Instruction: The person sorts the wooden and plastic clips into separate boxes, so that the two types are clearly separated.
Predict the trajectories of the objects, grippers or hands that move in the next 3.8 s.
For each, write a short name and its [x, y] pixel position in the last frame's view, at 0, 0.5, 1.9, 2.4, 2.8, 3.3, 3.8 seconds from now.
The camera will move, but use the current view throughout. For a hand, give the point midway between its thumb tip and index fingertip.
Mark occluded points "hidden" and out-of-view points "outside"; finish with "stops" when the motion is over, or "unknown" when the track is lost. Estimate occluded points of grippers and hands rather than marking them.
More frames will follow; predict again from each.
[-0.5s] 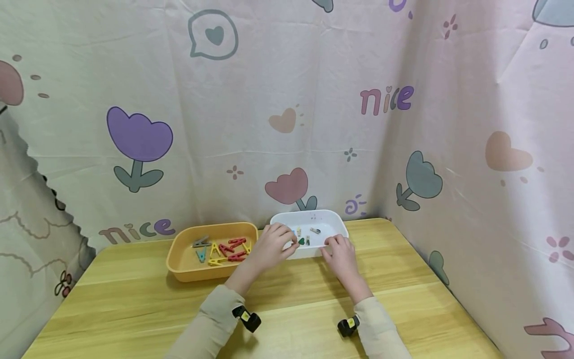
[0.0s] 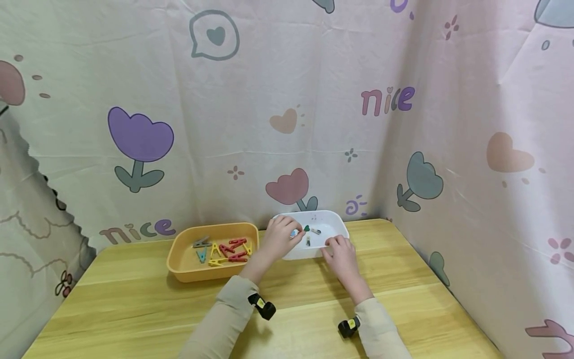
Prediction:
wooden clip with green heart: [305, 230] [309, 225] [314, 220] [311, 232] [309, 242] stops
left hand: [297, 235] [301, 229] [307, 222] [307, 221] [301, 222] [287, 223] unknown

